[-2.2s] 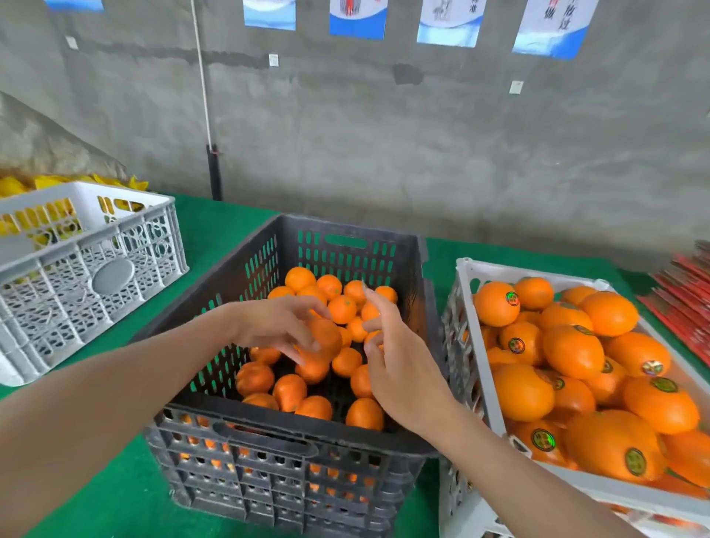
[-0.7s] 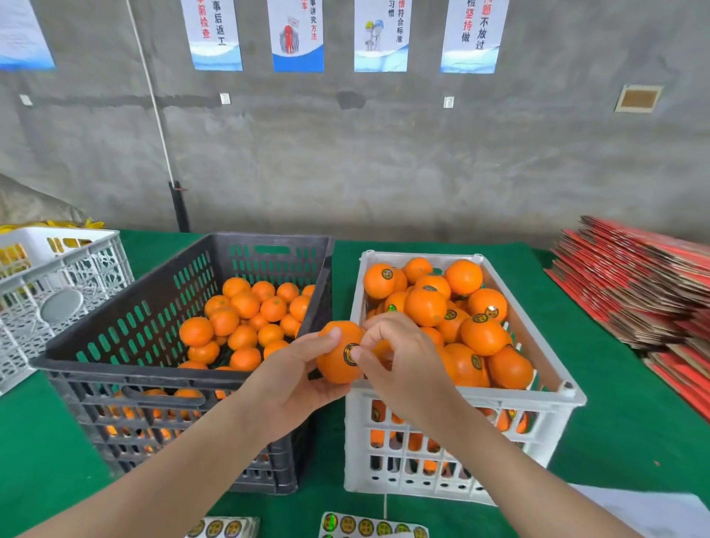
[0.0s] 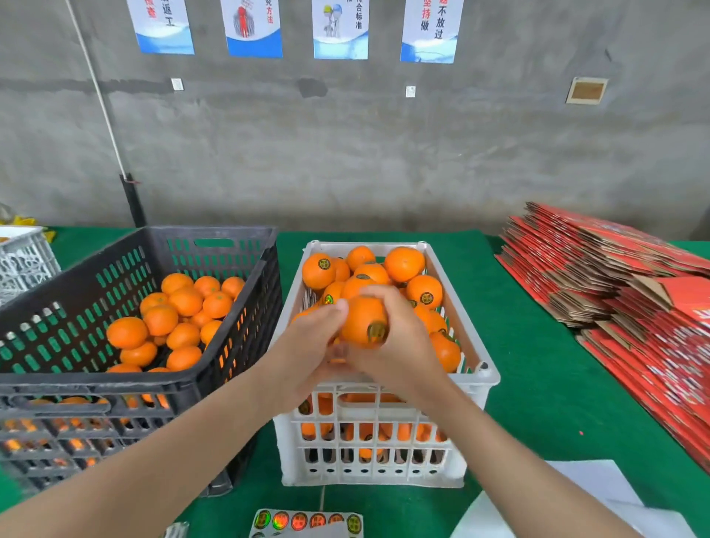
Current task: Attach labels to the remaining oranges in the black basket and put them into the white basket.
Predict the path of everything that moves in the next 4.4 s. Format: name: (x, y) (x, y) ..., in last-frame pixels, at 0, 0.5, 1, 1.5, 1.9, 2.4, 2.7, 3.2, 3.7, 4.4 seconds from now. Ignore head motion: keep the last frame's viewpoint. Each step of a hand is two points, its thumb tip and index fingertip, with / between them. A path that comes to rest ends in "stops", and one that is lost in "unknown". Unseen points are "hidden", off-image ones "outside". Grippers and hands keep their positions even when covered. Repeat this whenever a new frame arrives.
orange: (363, 321) (402, 275) (404, 281) stops
partly used sticker sheet: (322, 531) (322, 531) (322, 531) outside outside outside outside outside outside hidden
round sticker: (377, 331) (399, 278) stops
round sticker: hidden hidden hidden hidden hidden (248, 519) (245, 531) (264, 492) (128, 308) (150, 299)
left hand: (350, 305)/(366, 308) (351, 343)/(359, 317) (318, 349)/(328, 335) (254, 500)/(265, 481) (282, 527)/(279, 512) (243, 502)/(256, 499) (244, 510)/(254, 511) outside (118, 365)/(127, 366) (147, 336)/(157, 306)
right hand: (330, 342)/(350, 291) (388, 293)/(401, 258) (340, 340)/(331, 338) (318, 525)/(327, 537) (278, 482)/(276, 472) (246, 522)/(236, 507) (243, 533)/(237, 527) (270, 486)/(265, 495) (161, 335)/(123, 307) (151, 355)/(144, 294)

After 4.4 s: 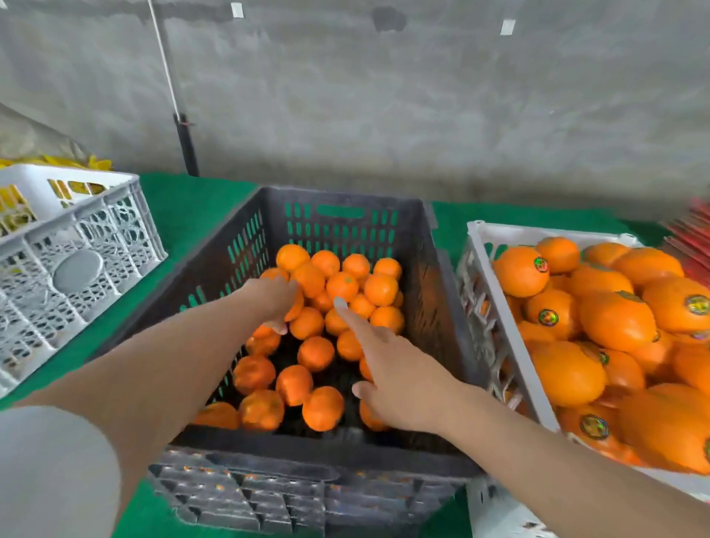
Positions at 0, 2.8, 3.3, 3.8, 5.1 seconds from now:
orange: hidden hidden (387, 371) (463, 380) outside
round sticker: (339, 303) (378, 241) (461, 259) (555, 386) outside
right hand: (345, 380)/(333, 296) (371, 275)/(370, 230) (460, 296)/(459, 256) (570, 397)/(572, 399) outside

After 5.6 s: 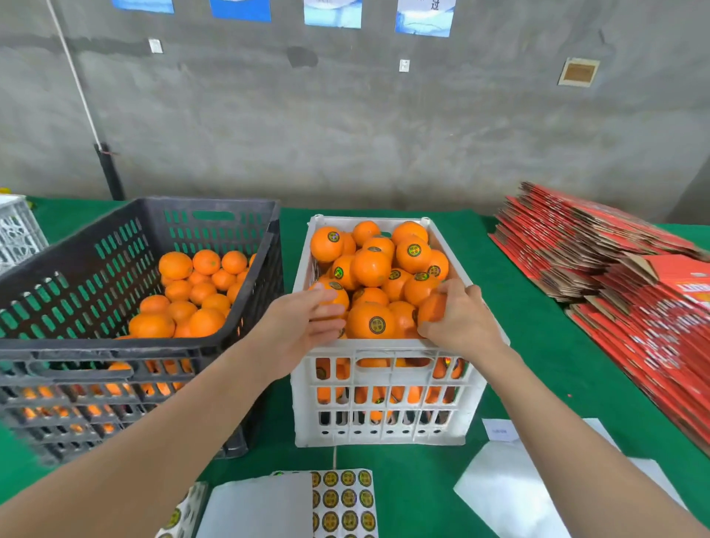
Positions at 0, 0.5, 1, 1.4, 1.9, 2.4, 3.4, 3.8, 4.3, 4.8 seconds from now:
partly used sticker sheet: (261, 509) outside outside (238, 505) (227, 523) (232, 519) (237, 532) (203, 477) hidden hidden
round sticker: (390, 335) (453, 330) stops
round sticker: hidden hidden hidden hidden hidden (282, 480) (263, 399) (198, 256) (179, 254) (206, 235)
left hand: (327, 286)/(341, 295) (269, 426)/(285, 422) (300, 510)/(285, 448) (272, 471)/(274, 465) (263, 448)/(262, 464) (257, 427)/(271, 450) (280, 475)/(274, 480) (166, 316)/(160, 343) unknown
right hand: (419, 324)/(438, 289) (301, 482)/(307, 469) (283, 471)/(284, 468) (290, 484)/(287, 469) (287, 478)/(270, 462) (281, 477)/(270, 468) (266, 397)/(269, 397) (216, 267)/(198, 253) (194, 282)/(176, 248) (218, 258)/(199, 235)

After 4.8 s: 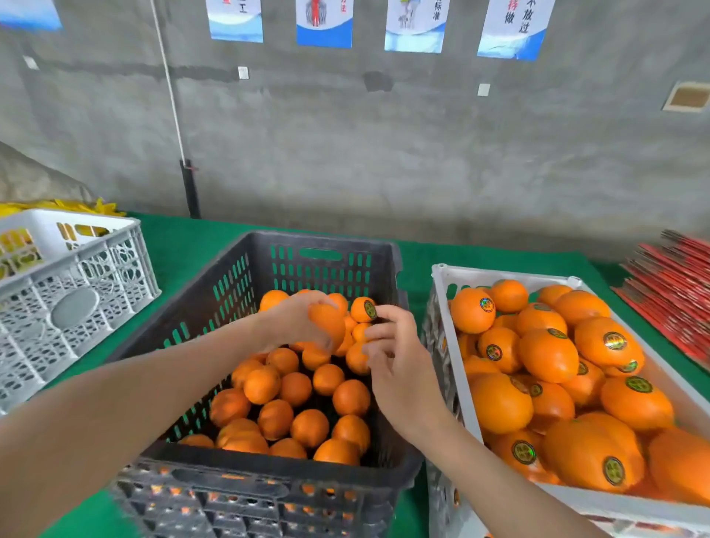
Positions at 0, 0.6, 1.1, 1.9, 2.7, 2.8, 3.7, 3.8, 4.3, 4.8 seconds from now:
orange: (324, 325) (364, 346) (470, 427) (520, 468) (508, 326) (485, 338) stops
round sticker: (371, 310) (442, 371) (560, 380) (577, 508) (523, 324) (498, 329) hidden hidden hidden hidden
left hand: (334, 344)/(341, 309) (397, 410)/(346, 313) (491, 429)/(466, 361) (531, 435)/(522, 400) (503, 383)/(498, 375) (503, 380)/(503, 378) (432, 512)/(461, 522) outside outside outside
right hand: (378, 338)/(367, 311) (421, 391)/(427, 366) (514, 463)/(559, 388) (566, 496)/(588, 500) (497, 347)/(512, 297) (478, 353)/(487, 305) outside outside outside outside

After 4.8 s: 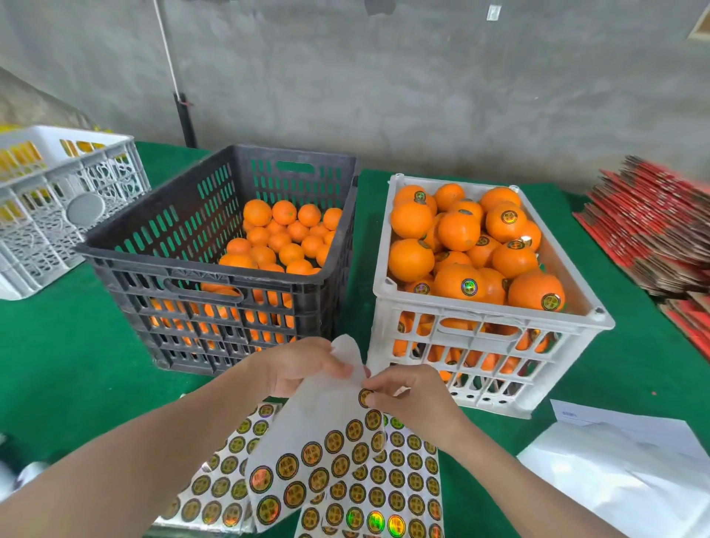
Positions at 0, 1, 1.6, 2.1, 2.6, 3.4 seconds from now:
orange: hidden hidden hidden hidden (264, 214) (326, 251)
partly used sticker sheet: (314, 438) (316, 464) (294, 387) hidden hidden hidden
round sticker: (366, 397) (370, 353) (249, 197) (255, 205) (283, 196) (331, 232)
left hand: (350, 374)/(359, 379) (362, 447)/(360, 425) (238, 229)/(244, 231) (245, 313)/(241, 302) (255, 166)/(269, 200) (331, 185)/(344, 232)
right hand: (362, 396)/(357, 388) (369, 351)/(371, 354) (266, 233)/(249, 199) (268, 244)/(251, 202) (290, 200)/(285, 199) (325, 231)/(338, 224)

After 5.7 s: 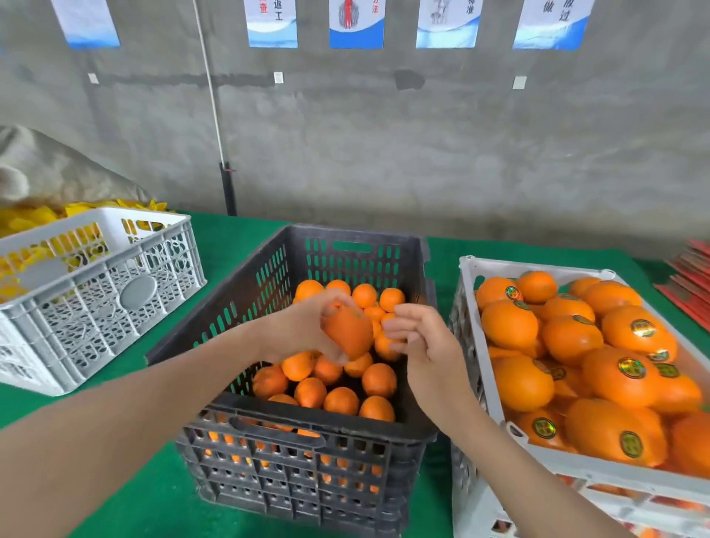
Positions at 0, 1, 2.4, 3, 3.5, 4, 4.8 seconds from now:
orange: (347, 331) outside outside outside outside (603, 532) (529, 278)
round sticker: hidden hidden outside outside outside outside (527, 270)
left hand: (352, 368)/(366, 313) outside outside outside/(513, 521) outside/(515, 507) (619, 485)/(584, 484) (571, 385)/(564, 359)
right hand: (408, 327)/(392, 312) outside outside outside outside outside/(598, 485) (519, 295)/(530, 253)

